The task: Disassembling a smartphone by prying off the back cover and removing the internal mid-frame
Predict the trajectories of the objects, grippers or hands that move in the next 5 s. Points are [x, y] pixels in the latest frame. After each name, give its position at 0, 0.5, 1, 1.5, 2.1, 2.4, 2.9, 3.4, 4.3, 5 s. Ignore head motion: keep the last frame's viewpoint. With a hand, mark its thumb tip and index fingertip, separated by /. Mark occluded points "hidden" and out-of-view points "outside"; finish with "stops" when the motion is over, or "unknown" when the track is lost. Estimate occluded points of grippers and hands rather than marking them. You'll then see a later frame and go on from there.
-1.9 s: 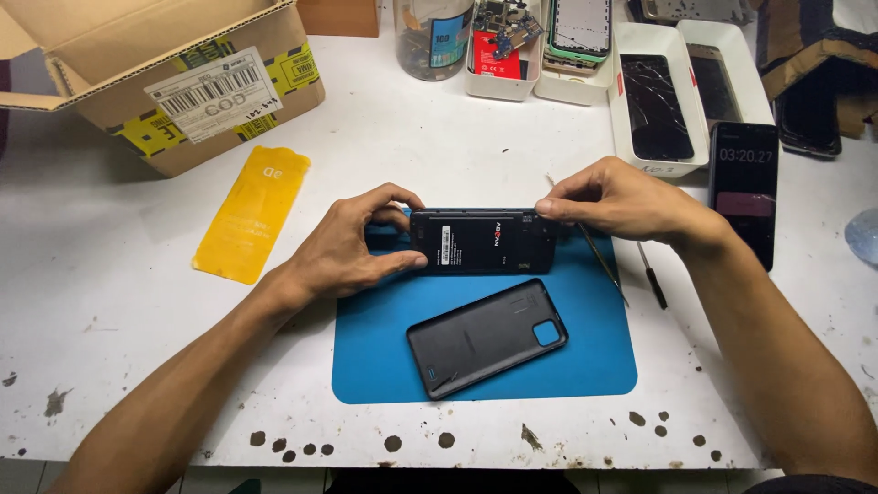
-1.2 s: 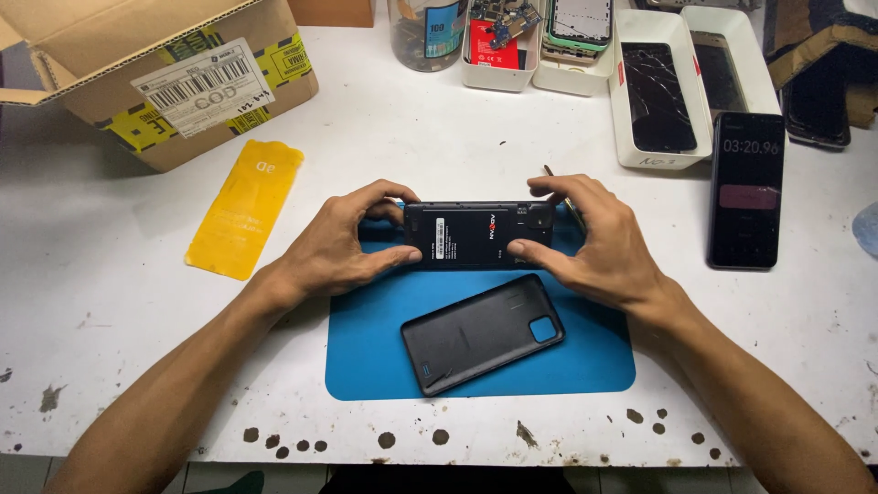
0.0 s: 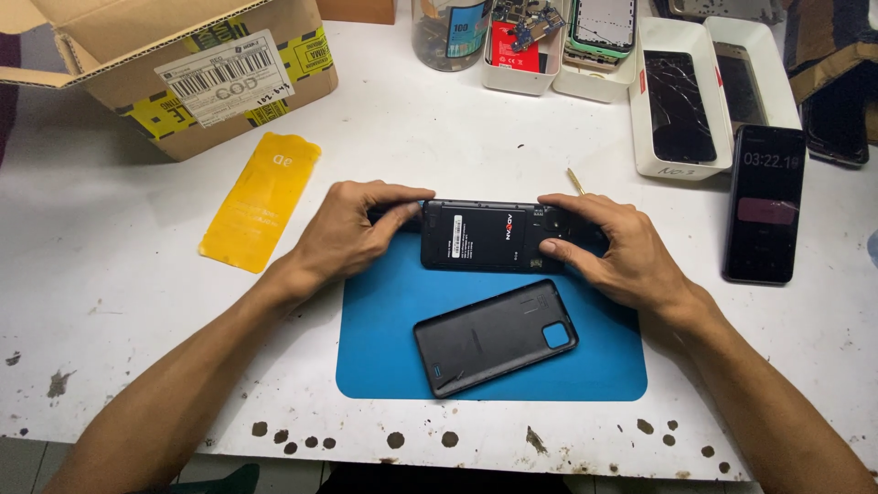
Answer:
black smartphone with exposed battery: [494, 236] [494, 238] [492, 266] [494, 265] [493, 267] [496, 266] [494, 262] [493, 262] [483, 260] [483, 260]
black phone back cover: [495, 338] [495, 338] [495, 338] [495, 338] [491, 342] [492, 340] [492, 335] [492, 335] [521, 360] [501, 321]
left hand: [416, 206]/[435, 191] [425, 264]/[440, 186] [425, 292]/[448, 219] [424, 300]/[444, 217] [426, 301]/[446, 226] [421, 300]/[446, 229] [416, 273]/[439, 240] [417, 280]/[442, 236] [466, 277]/[477, 252] [483, 293]/[476, 280]
right hand: [544, 241]/[541, 193] [544, 242]/[542, 200] [541, 273]/[543, 235] [551, 342]/[539, 273] [516, 387]/[555, 384] [517, 387]/[554, 383] [540, 399]/[544, 372] [554, 384]/[551, 370] [606, 339]/[599, 337] [477, 427]/[490, 402]

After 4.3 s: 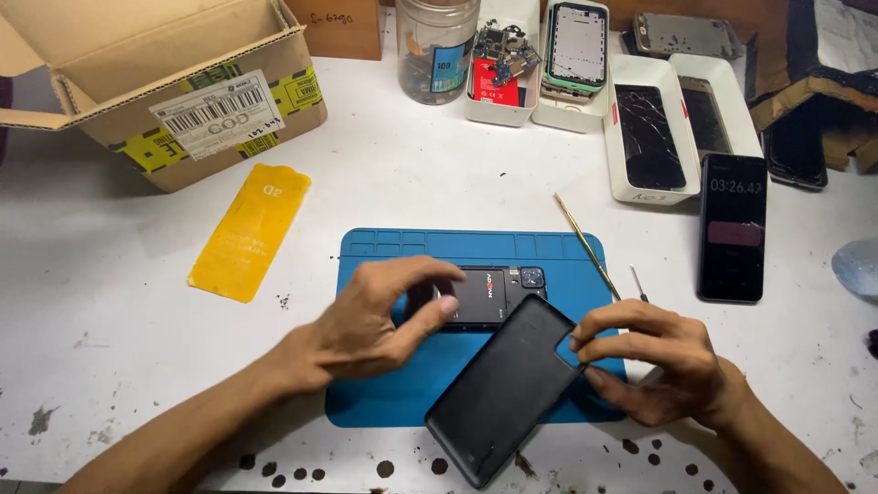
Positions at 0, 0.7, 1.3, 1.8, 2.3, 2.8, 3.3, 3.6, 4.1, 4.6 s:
black phone back cover: [505, 388] [486, 350] [592, 138] [582, 49] [577, 45] [574, 63] stops
left hand: [453, 306]/[463, 281] [470, 320]/[463, 308] [431, 345]/[433, 263] [425, 340]/[433, 264] [424, 340]/[432, 266] [424, 340]/[434, 265] [430, 339]/[431, 265] [422, 340]/[430, 266] stops
right hand: [587, 364]/[581, 361] [466, 454]/[478, 429] [602, 207]/[608, 194] [599, 82]/[599, 73] [595, 93]/[589, 78] [599, 89]/[595, 58] [522, 343]/[514, 269] [523, 336]/[517, 269] stops

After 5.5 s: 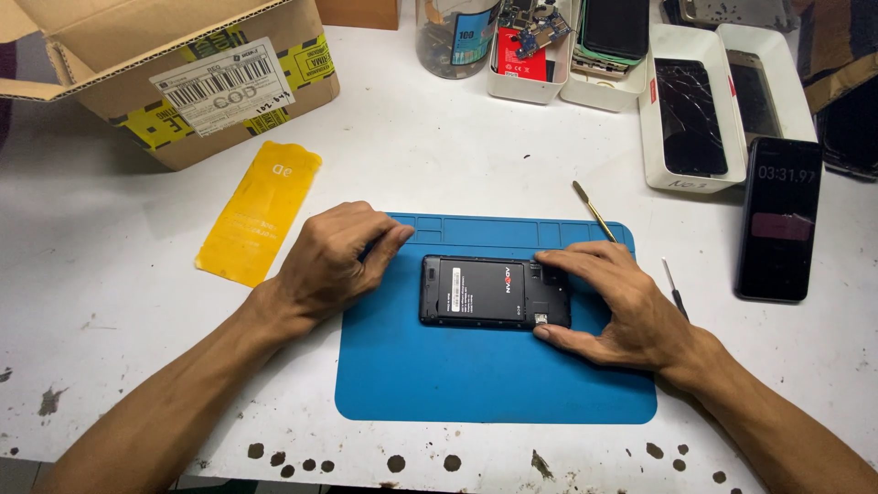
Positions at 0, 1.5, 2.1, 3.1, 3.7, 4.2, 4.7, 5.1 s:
black smartphone with exposed battery: [495, 292] [496, 291] [496, 294] [496, 293] [494, 294] [494, 294] [489, 294] [448, 288]
left hand: [408, 228]/[398, 245] [432, 286]/[436, 247] [441, 337]/[474, 267] [426, 330]/[441, 256] stops
right hand: [545, 327]/[541, 258] [545, 328]/[542, 258] [526, 358]/[508, 270] [636, 271]/[640, 257] [652, 282]/[660, 276] [630, 294]/[632, 285] [500, 338]/[494, 303] [450, 348]/[444, 319]

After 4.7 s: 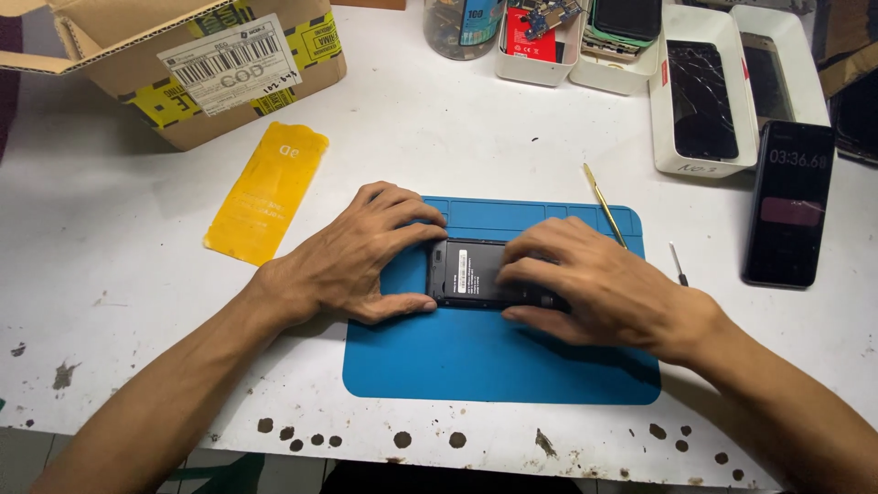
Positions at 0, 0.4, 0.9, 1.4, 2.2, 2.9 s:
black smartphone with exposed battery: [497, 274] [457, 268] [461, 276] [459, 273] [460, 284] [460, 276]
right hand: [508, 318]/[502, 283] [458, 326]/[452, 299] [457, 311]/[445, 296] [452, 307]/[442, 292] [458, 309]/[446, 297] [448, 302]/[445, 292]

